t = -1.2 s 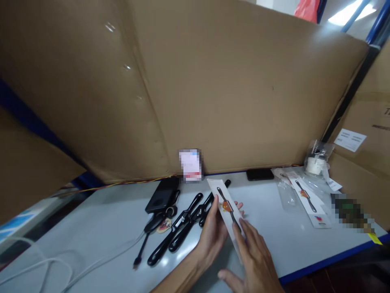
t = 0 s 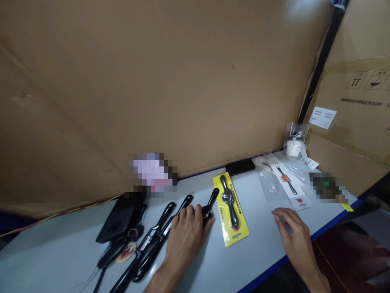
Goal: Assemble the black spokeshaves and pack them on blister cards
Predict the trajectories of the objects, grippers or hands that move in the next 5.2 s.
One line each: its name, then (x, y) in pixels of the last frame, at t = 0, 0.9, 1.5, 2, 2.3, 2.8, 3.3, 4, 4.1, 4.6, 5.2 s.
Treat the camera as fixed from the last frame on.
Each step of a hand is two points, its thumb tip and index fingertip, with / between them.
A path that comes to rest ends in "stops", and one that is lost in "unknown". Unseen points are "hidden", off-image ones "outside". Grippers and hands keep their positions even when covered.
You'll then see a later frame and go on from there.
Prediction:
black spokeshave: (206, 212) (199, 206) (195, 210) (184, 205) (188, 204) (194, 205) (193, 204) (198, 205) (196, 206) (191, 209) (199, 206)
clear plastic blister: hidden hidden (283, 188) (223, 213) (219, 199) (205, 208) (203, 207) (224, 196) (225, 196) (201, 210) (205, 209)
left hand: (210, 215)/(201, 211) (209, 209)/(196, 204) (200, 204)/(200, 202) (189, 200)/(190, 201) (193, 202)/(190, 201) (198, 204)/(196, 202) (195, 203)/(197, 201) (191, 198)/(199, 198) (190, 197)/(198, 199) (199, 205)/(199, 201) (203, 209)/(203, 198)
right hand: (278, 215)/(272, 213) (271, 208)/(274, 196) (282, 204)/(282, 190) (225, 226)/(225, 207) (221, 219)/(219, 201) (216, 224)/(206, 210) (214, 226)/(216, 201) (233, 209)/(239, 192) (230, 212)/(237, 194) (206, 223)/(214, 212) (204, 230)/(206, 227)

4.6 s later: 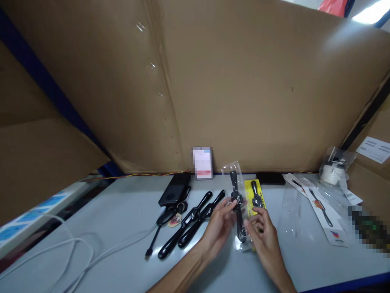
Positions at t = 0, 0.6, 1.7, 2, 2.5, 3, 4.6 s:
black spokeshave: (237, 202) (246, 202) (254, 198) (234, 204) (233, 208) (233, 207) (244, 224)
clear plastic blister: (239, 207) (244, 207) (236, 210) (235, 212) (235, 217) (234, 215) (247, 242)
left hand: (240, 201)/(238, 198) (245, 205)/(242, 197) (226, 189)/(238, 188) (228, 194)/(240, 191) (226, 194)/(239, 194) (224, 194)/(237, 193) (242, 204)/(254, 204)
right hand: (244, 220)/(247, 213) (243, 225)/(242, 224) (257, 213)/(252, 211) (236, 225)/(234, 209) (240, 227)/(237, 224) (237, 237)/(234, 220) (253, 228)/(233, 204)

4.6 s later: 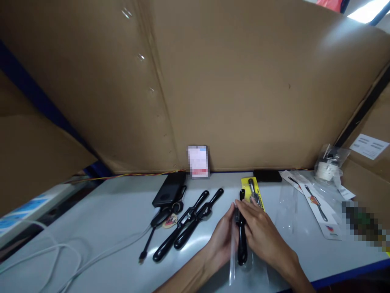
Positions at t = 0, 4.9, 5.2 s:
black spokeshave: (242, 223) (220, 205) hidden
clear plastic blister: (245, 240) (220, 200) (219, 202)
yellow and white backing card: (318, 206) (238, 236) (230, 232)
left hand: (239, 203)/(252, 203) (207, 188)/(222, 186) (217, 195)/(231, 196)
right hand: (251, 227)/(230, 202) (248, 268)/(256, 238) (251, 258)/(248, 229)

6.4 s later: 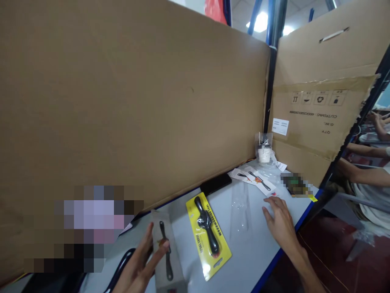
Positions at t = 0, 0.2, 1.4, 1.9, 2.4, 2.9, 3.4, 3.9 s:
black spokeshave: (127, 289) (127, 289) (127, 289) (127, 289) (127, 289) (131, 285) (142, 292) (209, 196)
clear plastic blister: (239, 210) (239, 210) (239, 210) (245, 203) (174, 268) outside outside (112, 273)
yellow and white backing card: (166, 254) (187, 251) (192, 244) stops
left hand: (166, 238)/(153, 224) (183, 239)/(161, 220) (149, 246)/(151, 240) (168, 247)/(175, 244) (170, 250)/(185, 221) outside/(35, 237) outside/(41, 237) (120, 249)/(121, 243)
right hand: (266, 207)/(263, 200) (267, 203)/(266, 196) (228, 237)/(223, 221) (253, 220)/(246, 209) outside/(181, 287) (160, 253)/(141, 260) (162, 258)/(164, 268) (213, 210)/(216, 213)

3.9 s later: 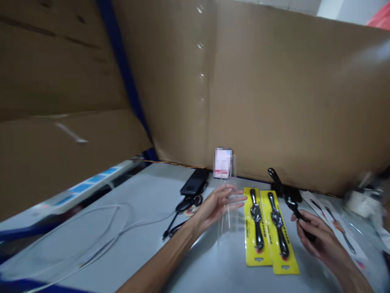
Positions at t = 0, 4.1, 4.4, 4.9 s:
black spokeshave: (291, 203) (234, 207) hidden hidden
yellow and white backing card: (341, 232) (251, 243) (252, 235) (267, 245)
left hand: (234, 191)/(234, 188) (229, 193)/(247, 197) (246, 208)/(254, 208) (261, 214)/(272, 221)
right hand: (299, 219)/(292, 222) (257, 281)/(261, 253) (260, 265)/(264, 243) unknown

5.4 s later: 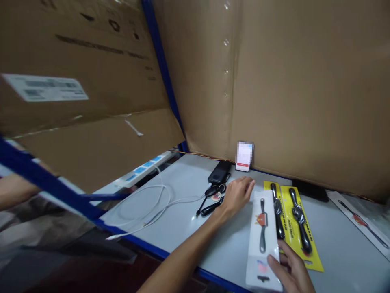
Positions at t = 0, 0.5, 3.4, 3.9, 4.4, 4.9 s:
black spokeshave: hidden hidden (265, 208) (260, 198) (246, 203) (246, 203)
black spokeshave: (216, 204) (216, 204) (216, 204) (216, 204) (216, 204) (229, 195)
clear plastic blister: hidden hidden outside (340, 245) (287, 226) (217, 181)
yellow and white backing card: (263, 238) (257, 203) (259, 214) (258, 211) (253, 212) (253, 212)
left hand: (255, 183)/(254, 187) (257, 192)/(255, 190) (262, 201)/(261, 200) (273, 209)/(274, 214) (277, 208)/(284, 192) (203, 151)/(233, 153)
right hand: (269, 249)/(264, 240) (339, 250)/(329, 239) (375, 247)/(382, 237) unknown

